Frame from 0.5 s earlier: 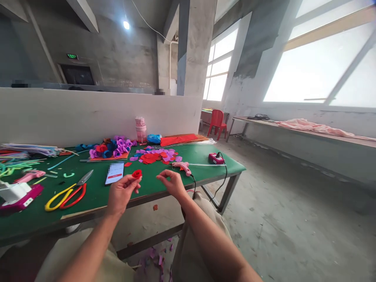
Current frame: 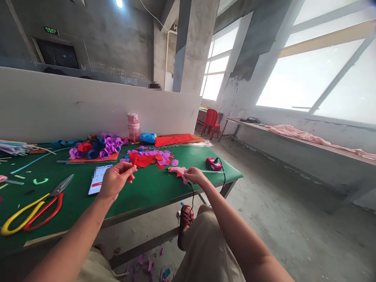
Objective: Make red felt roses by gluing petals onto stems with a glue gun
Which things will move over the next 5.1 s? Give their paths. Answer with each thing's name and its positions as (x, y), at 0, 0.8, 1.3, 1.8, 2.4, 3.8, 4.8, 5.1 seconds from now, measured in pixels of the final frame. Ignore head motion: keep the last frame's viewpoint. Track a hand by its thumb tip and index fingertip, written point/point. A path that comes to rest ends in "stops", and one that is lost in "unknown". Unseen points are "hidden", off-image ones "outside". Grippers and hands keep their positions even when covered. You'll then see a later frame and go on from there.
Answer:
red felt rose on a stem: (133, 162) (127, 161) (127, 162) (128, 162) (130, 163) (143, 162) (146, 165) (147, 166)
pink glue gun: (179, 172) (184, 167) hidden hidden hidden (186, 167) stops
left hand: (138, 168)/(135, 169) (132, 169)/(130, 171) (130, 170)/(129, 172) (131, 169)/(130, 173) (133, 169)/(133, 173) (147, 173)/(144, 176) (149, 177)/(147, 178) (149, 177)/(148, 178)
right hand: (185, 175)/(186, 179) (188, 174)/(188, 176) (164, 151)/(163, 153) (162, 151)/(160, 150) (155, 155)/(156, 153) (146, 185)/(149, 182) (152, 178)/(152, 177) (153, 179)/(153, 176)

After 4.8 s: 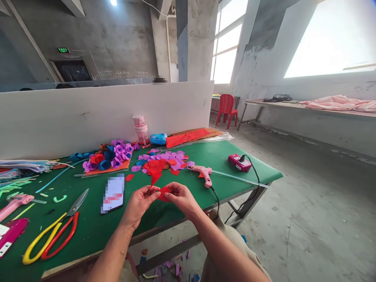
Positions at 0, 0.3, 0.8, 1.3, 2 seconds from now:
red felt rose on a stem: (155, 177) (156, 178) (164, 180) (157, 180) (151, 181)
pink glue gun: (203, 172) (203, 172) (203, 172) (203, 173) (194, 175)
red felt petal: (164, 193) (163, 195) (163, 203) (159, 201) (155, 201)
left hand: (160, 193)/(159, 192) (160, 192)/(159, 192) (166, 196)/(163, 198) (161, 196)/(158, 198) (155, 194)/(153, 197)
right hand: (163, 194)/(164, 192) (165, 194)/(165, 190) (165, 200)/(163, 192) (206, 179)/(211, 181) (198, 180)/(195, 183)

